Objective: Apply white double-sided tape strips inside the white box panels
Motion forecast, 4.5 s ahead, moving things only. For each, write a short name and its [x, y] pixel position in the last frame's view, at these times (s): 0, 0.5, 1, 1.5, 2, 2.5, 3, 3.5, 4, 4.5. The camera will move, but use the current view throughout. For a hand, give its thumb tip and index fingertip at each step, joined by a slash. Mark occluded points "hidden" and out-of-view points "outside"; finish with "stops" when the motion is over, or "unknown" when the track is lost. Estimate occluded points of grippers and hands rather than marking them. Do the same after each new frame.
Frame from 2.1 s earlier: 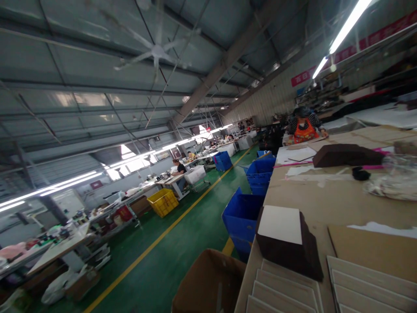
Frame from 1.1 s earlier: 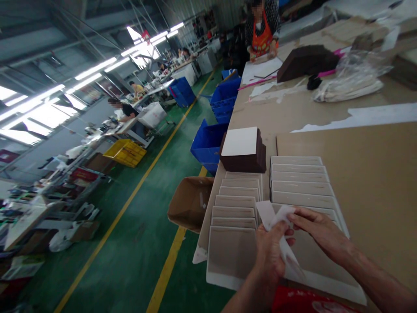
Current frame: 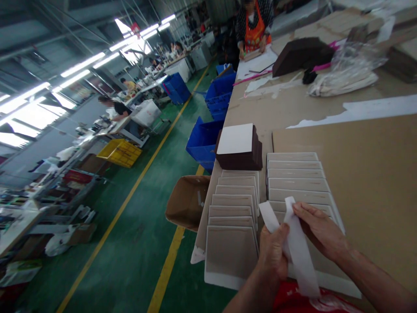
white tape strip: [300, 248] [310, 257] [304, 230] [295, 224] [297, 223] [297, 223] [301, 224] [299, 219] stops
small bunch of white tape strips: [272, 223] [274, 224] [273, 238] [287, 247] [287, 241] stops
left hand: [291, 225]/[288, 224] [290, 228]/[284, 235] [278, 241]/[273, 250] [280, 243]/[282, 236] [280, 243]/[272, 217] [279, 241]/[271, 216] [277, 241]/[270, 216] stops
right hand: [289, 207]/[290, 212] [291, 229]/[298, 241] [305, 227]/[309, 238] [290, 218]/[296, 228] [290, 215]/[299, 226] [290, 216]/[298, 226] [320, 227]/[320, 226] [326, 221]/[330, 220] [323, 219]/[329, 218] [333, 219]/[338, 213]

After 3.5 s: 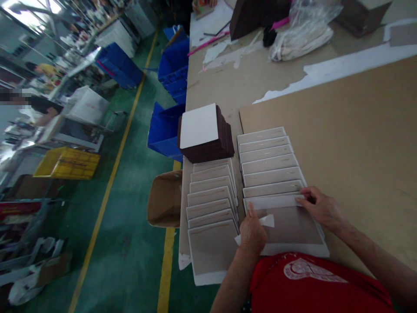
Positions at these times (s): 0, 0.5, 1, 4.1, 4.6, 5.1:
small bunch of white tape strips: [265, 222] [264, 222] [265, 222] [248, 222] [254, 230] [259, 236]
left hand: [256, 228]/[249, 204] [256, 227]/[249, 204] [257, 227]/[249, 204] [254, 222]/[251, 222] [255, 238]/[252, 220] [256, 245]/[255, 224]
right hand: [298, 198]/[301, 195] [296, 196]/[300, 192] [304, 194]/[307, 186] unknown

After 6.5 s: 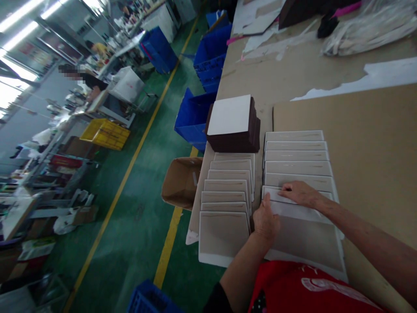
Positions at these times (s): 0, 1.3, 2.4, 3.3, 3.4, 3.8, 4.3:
small bunch of white tape strips: hidden hidden hidden hidden [263, 206] [283, 211] [310, 223]
left hand: [273, 217]/[267, 195] [275, 215]/[266, 192] [273, 215]/[265, 192] [270, 209]/[262, 191] [269, 201]/[268, 195] [277, 189]/[285, 195] [292, 196]/[291, 197]
right hand: [279, 192]/[284, 198] [287, 194]/[289, 195] [317, 195]/[322, 193] [333, 203]/[334, 200] [319, 206]/[314, 205] [286, 216]/[279, 209] unknown

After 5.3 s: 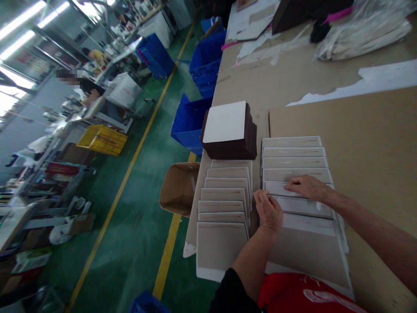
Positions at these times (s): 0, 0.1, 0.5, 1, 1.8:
left hand: [269, 200]/[272, 193] [269, 201]/[271, 194] [271, 200]/[271, 187] stops
right hand: [283, 187]/[294, 193] [282, 186]/[293, 192] [283, 186]/[291, 192] [283, 186]/[290, 191] [322, 190]/[325, 188]

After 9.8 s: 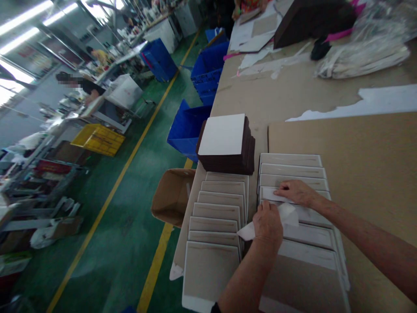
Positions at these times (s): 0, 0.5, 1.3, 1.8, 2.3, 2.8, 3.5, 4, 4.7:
bunch of white tape strips: [281, 217] [280, 213] [281, 213] [279, 211] [277, 210] [276, 208] [276, 208] [274, 206] [269, 207]
left hand: [272, 211]/[274, 210] [270, 210]/[269, 196] [270, 210]/[268, 195] [267, 208]/[267, 194] [265, 208]/[267, 194] [264, 207]/[268, 194] [263, 207]/[268, 194] [262, 204]/[265, 192] [262, 210]/[264, 201]
right hand: [274, 192]/[283, 197] [274, 191]/[282, 196] [275, 190]/[281, 196] [294, 197]/[295, 197] [321, 195]/[326, 203] [320, 195]/[325, 202] [308, 194]/[304, 194] [304, 200]/[299, 197] [302, 202]/[296, 198]

